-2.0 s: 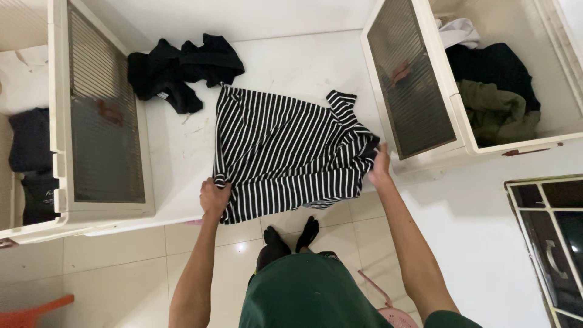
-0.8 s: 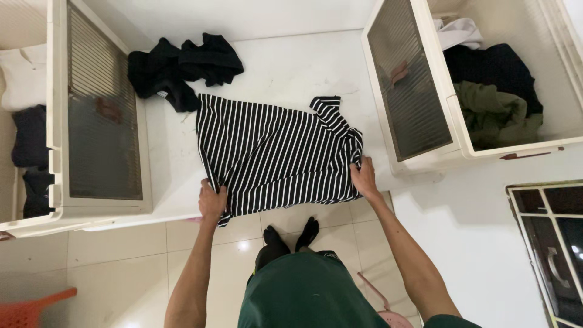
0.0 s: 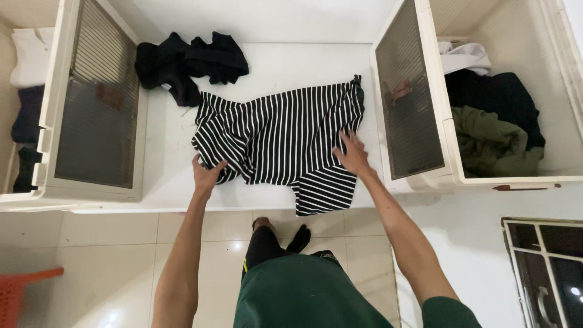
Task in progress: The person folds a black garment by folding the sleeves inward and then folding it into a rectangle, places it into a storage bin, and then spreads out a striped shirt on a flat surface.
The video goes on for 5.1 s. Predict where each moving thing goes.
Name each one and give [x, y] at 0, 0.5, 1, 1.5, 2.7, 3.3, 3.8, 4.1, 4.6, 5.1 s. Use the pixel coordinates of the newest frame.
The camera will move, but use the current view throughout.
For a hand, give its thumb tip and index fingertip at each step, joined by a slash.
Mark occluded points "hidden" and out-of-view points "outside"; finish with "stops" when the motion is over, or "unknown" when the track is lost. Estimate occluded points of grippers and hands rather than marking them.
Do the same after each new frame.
black-and-white striped T-shirt: [284, 141] [280, 150] [277, 147] [271, 152] [268, 130] [268, 127] [266, 124] [253, 104] [254, 110] [254, 118]
left hand: [226, 164]/[197, 156] [212, 147]/[197, 137] [227, 126]/[227, 110] [224, 125]/[220, 106] [233, 125]/[224, 104] [193, 71]/[177, 54] [188, 48]/[184, 42] [147, 19]/[151, 30] [200, 65]/[185, 47] [233, 100]/[224, 80]
right hand: [335, 149]/[342, 133] [345, 126]/[347, 124] [323, 102]/[323, 99] [326, 105]/[321, 111] [326, 112]/[320, 104] [323, 79]/[326, 70] [332, 53]/[337, 58] [336, 19]/[340, 18] [293, 88]/[293, 74] [289, 98]/[297, 84]

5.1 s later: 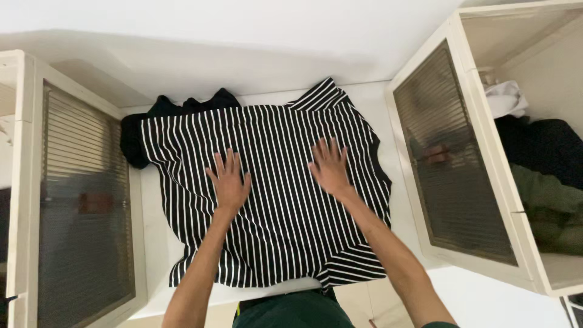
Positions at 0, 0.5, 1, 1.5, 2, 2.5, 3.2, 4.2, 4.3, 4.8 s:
black-and-white striped T-shirt: [273, 191] [272, 197] [279, 202] [280, 210] [276, 203] [276, 209] [276, 209] [272, 197] stops
left hand: [248, 174]/[235, 153] [229, 246]/[212, 228] [201, 286]/[182, 279] [191, 304]/[186, 287] [197, 285]/[183, 285] [178, 305]/[163, 298] [217, 299]/[198, 279] [255, 277]/[232, 254] stops
right hand: [310, 164]/[316, 145] [360, 206]/[367, 187] [375, 224]/[386, 206] [390, 266]/[396, 252] [379, 256]/[383, 241] [391, 272]/[393, 257] [393, 278]/[391, 270] [388, 205]/[397, 196] [385, 205]/[393, 195] [389, 201]/[397, 195]

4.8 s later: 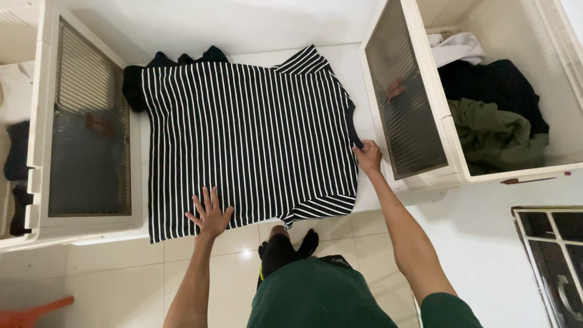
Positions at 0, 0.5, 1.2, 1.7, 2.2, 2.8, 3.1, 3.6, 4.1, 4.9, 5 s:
black-and-white striped T-shirt: [252, 146] [252, 144] [249, 149] [244, 144] [244, 149] [244, 152] [244, 152] [245, 153] [242, 148] [245, 152] [241, 154]
left hand: [231, 209]/[212, 189] [232, 210]/[211, 189] [245, 211]/[231, 190] [216, 226]/[205, 206] [183, 232]/[167, 218] [181, 233]/[168, 218] [181, 232]/[166, 218] [177, 230]/[168, 217] [163, 229]/[146, 223] [152, 242]/[155, 241] [148, 242]/[146, 240]
right hand: [354, 147]/[362, 141] [291, 195]/[294, 175] [308, 197]/[317, 178] [321, 212]/[333, 193] [328, 216]/[343, 201] [328, 216]/[342, 201] [327, 217]/[342, 202] [337, 220]/[344, 211] [343, 206]/[357, 210] [344, 216]/[350, 218] [340, 214]/[345, 214]

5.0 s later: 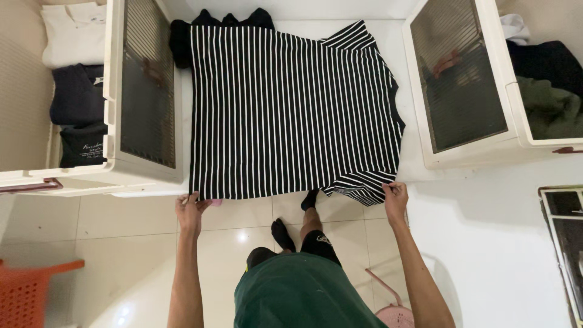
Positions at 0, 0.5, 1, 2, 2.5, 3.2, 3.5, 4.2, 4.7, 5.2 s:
black-and-white striped T-shirt: [292, 115] [297, 121] [296, 109] [296, 104] [299, 98] stops
left hand: [195, 193]/[192, 191] [192, 204]/[197, 191] [193, 155]/[192, 147] [196, 130]/[194, 131] [207, 139]/[209, 131] [205, 133]/[207, 122] [205, 127]/[207, 120] [200, 134]/[191, 121] [198, 132]/[201, 120] [198, 140]/[201, 117]
right hand: [384, 181]/[388, 183] [393, 189]/[390, 184] [406, 143]/[403, 139] [406, 111]/[398, 107] [377, 131]/[378, 125] [346, 107]/[346, 109] [340, 121]/[341, 105] [370, 121]/[375, 111] [400, 124]/[401, 120] [397, 135]/[393, 125]

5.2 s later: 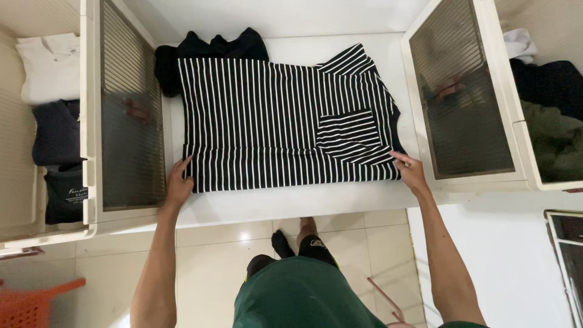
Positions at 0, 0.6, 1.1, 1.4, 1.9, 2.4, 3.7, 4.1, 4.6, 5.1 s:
left hand: [188, 179]/[190, 154] [197, 166]/[197, 154] [315, 143]/[314, 134] [326, 138]/[322, 124] [318, 131]/[316, 106] [239, 173]/[225, 154] [201, 159]/[204, 149] [194, 147]/[195, 147] [275, 186]/[270, 167] [232, 190]/[215, 173]
right hand: [395, 163]/[391, 152] [397, 155]/[396, 146] [372, 136]/[379, 136] [373, 135]/[369, 122] [372, 131]/[376, 113] [355, 174]/[370, 155] [345, 171]/[345, 158] [373, 163]/[376, 153] [319, 178]/[320, 160] [378, 186]/[391, 170]

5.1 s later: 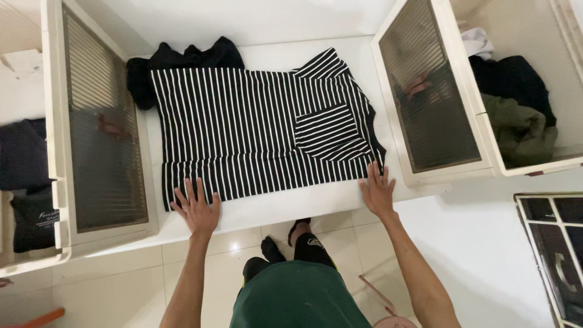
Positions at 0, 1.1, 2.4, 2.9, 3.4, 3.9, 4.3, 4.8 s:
left hand: [215, 196]/[197, 180] [270, 186]/[255, 168] [270, 184]/[256, 165] [311, 162]/[302, 154] [318, 165]/[315, 145] [321, 172]/[311, 145] [318, 169]/[321, 150] [320, 171]/[316, 145]
right hand: [360, 182]/[371, 165] [356, 130]/[354, 118] [359, 160]/[356, 159] [363, 152]/[363, 146] [365, 159]/[363, 134] [366, 157]/[365, 132] [361, 152]/[360, 139] [369, 159]/[362, 134]

